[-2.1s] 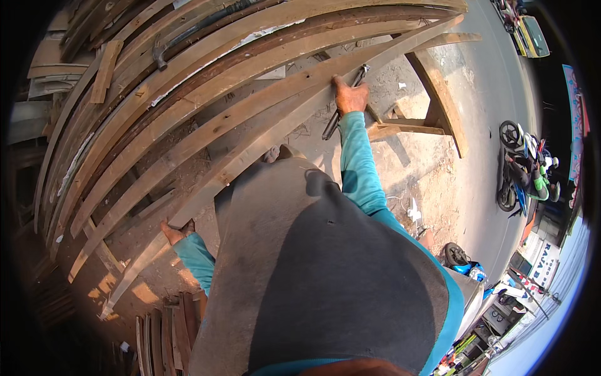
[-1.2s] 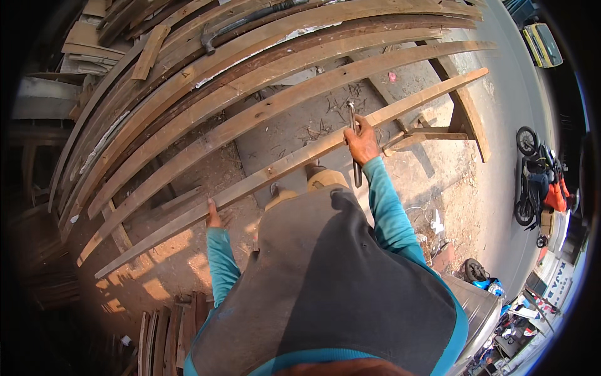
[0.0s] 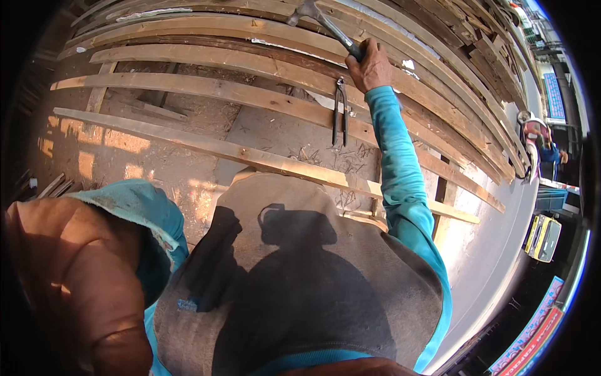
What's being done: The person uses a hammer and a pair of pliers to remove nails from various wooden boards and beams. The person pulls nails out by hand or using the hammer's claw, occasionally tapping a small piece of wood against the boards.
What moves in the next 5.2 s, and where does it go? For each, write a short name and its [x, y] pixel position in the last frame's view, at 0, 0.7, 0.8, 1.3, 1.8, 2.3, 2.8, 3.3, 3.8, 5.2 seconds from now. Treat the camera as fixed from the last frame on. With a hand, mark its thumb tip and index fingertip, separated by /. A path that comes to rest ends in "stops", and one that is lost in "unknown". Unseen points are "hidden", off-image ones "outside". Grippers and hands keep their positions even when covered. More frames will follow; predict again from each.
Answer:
long light wooden beam: [252, 156] [252, 156] [252, 156] [288, 142] [292, 158] [292, 157] [289, 154] [288, 148] [292, 151] [238, 117]
claw hammer: [336, 33] [375, 252] [376, 250] [395, 253] [398, 262] [400, 291] [398, 305] [410, 312] [409, 290] [252, 186]
left hand: [258, 340]/[96, 356] [315, 370]/outside [348, 355]/[390, 352] [296, 167]/[290, 138] [305, 167]/[290, 156] [307, 166]/[291, 156] [309, 166]/[292, 154] [306, 161]/[290, 150] [311, 159]/[289, 158] [199, 231]/[198, 233]
right hand: [349, 58]/[363, 49] [357, 244]/[354, 244] [358, 244]/[355, 243] [372, 250]/[370, 251] [366, 258]/[366, 261] [373, 264]/[365, 266] [368, 261]/[362, 265] [397, 269]/[384, 271] [391, 255]/[377, 257] [271, 198]/[281, 195]

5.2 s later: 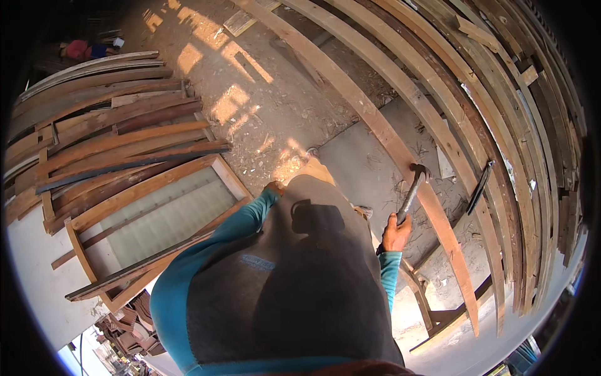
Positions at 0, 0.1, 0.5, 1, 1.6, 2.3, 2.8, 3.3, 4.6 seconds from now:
long light wooden beam: [377, 124] [377, 124] [377, 124] [377, 124] [315, 60] [293, 60] [302, 71] [306, 79] [247, 24]
claw hammer: [408, 200] [396, 177] [352, 112] [351, 87] [325, 78] [298, 79] [284, 74] [288, 64] outside
left hand: [282, 187]/[277, 188] [284, 186]/[284, 183] [243, 133]/[243, 135] [266, 80]/[263, 74] [280, 40]/[294, 35] [268, 52]/[278, 43] [260, 52]/[271, 36] [260, 53]/[271, 38] outside/[230, 6]
right hand: [394, 214]/[399, 216] [382, 197]/[387, 199] [344, 131]/[351, 138] [343, 105]/[350, 112] [307, 87]/[309, 97] [277, 84]/[273, 95] [265, 79]/[270, 89] [268, 71]/[274, 79] outside

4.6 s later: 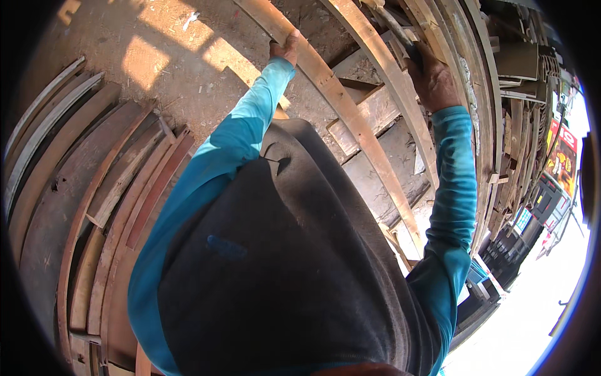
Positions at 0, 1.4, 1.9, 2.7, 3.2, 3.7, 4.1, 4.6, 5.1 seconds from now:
long light wooden beam: [374, 155] [387, 163] [387, 162] [378, 139] [373, 140] [378, 142] [388, 166] [382, 167] [381, 168]
claw hammer: [399, 33] [374, 124] [386, 114] [441, 203] [458, 236] [456, 166] [361, 176] [370, 190] [424, 201]
left hand: [298, 31]/[285, 31] [310, 30]/[297, 33] [316, 33]/[305, 33] [313, 34]/[300, 37] [312, 34]/[300, 39] [314, 34]/[300, 39] [311, 83]/[331, 61] [299, 63]/[333, 50] [297, 57]/[328, 45]
right hand: [405, 62]/[408, 53] [357, 149]/[363, 152] [371, 137]/[374, 142] [420, 157]/[413, 152] [447, 194]/[433, 177] [420, 143]/[415, 148] [348, 183]/[343, 189] [357, 195]/[348, 200] [413, 223]/[410, 215]

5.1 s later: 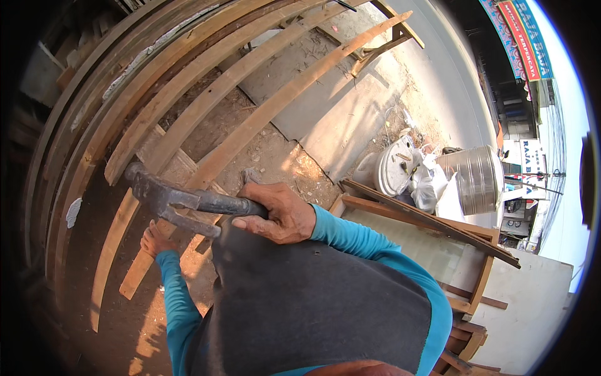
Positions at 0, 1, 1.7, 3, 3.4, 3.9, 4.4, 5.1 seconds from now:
long light wooden beam: [258, 119] [264, 107] [283, 79] [316, 66] [349, 42] [348, 48] [328, 49] [333, 46]
claw hammer: [211, 202] [387, 143] [386, 95] [393, 76] [401, 58] [408, 46] [405, 15] [398, 13]
left hand: [167, 240]/[149, 223] [198, 178]/[186, 165] [285, 93]/[282, 71] [302, 70]/[286, 59] [360, 46]/[348, 29] [357, 49]/[346, 38] [333, 56]/[319, 41] [331, 56]/[320, 47]
right hand: [239, 220]/[242, 201] [402, 145]/[382, 121] [384, 106]/[385, 113] [395, 81]/[394, 90] [403, 64]/[403, 72] [410, 50]/[409, 56] [407, 19]/[406, 24] [403, 17]/[405, 19]

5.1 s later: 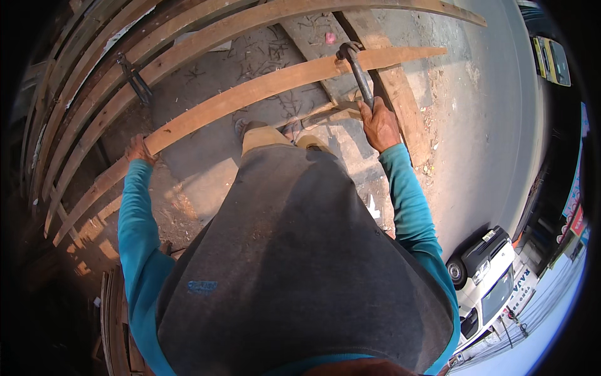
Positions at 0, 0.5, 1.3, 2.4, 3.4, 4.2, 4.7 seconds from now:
long light wooden beam: [178, 127] [183, 125] [182, 128] [168, 139] stops
claw hammer: [361, 79] [362, 80] [460, 54] [367, 93] [305, 70] [373, 39] [395, 79]
small wooden block: [45, 81] [45, 81] [45, 81] [45, 81] [49, 86] [257, 78] [259, 72]
left hand: [157, 153]/[144, 137] [156, 153]/[145, 137] [154, 158]/[142, 139] [125, 115]/[122, 105] [61, 96]/[48, 94] [262, 107]/[242, 88] [259, 97]/[252, 83]
right hand: [367, 99]/[378, 105] [367, 98]/[378, 100] [409, 72]/[409, 75] [355, 91]/[353, 99] [329, 66]/[307, 58] [355, 37]/[366, 17] [403, 55]/[400, 65]

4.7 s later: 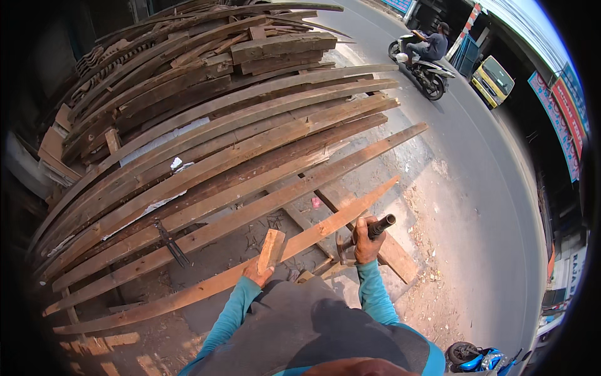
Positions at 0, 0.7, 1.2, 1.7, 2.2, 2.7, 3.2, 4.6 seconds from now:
claw hammer: [359, 237] [341, 224] [349, 223] [356, 226] [339, 237] [325, 219] [342, 212] [329, 236]
small wooden block: [270, 252] [274, 269] [282, 260] [287, 260] [282, 259] [285, 260] [294, 253] [291, 249]
left hand: [273, 269]/[264, 258] [276, 275]/[278, 270] [274, 264]/[273, 261] [277, 264]/[278, 262] [286, 261]/[274, 260] [289, 261]/[272, 260] [293, 263]/[280, 267] [309, 254]/[289, 260]
right hand: [359, 219]/[360, 226] [344, 209]/[342, 218] [342, 206]/[339, 211] [352, 207]/[342, 204] [355, 208]/[346, 214] [348, 178]/[340, 188] [375, 171]/[362, 183] [353, 210]/[351, 217]

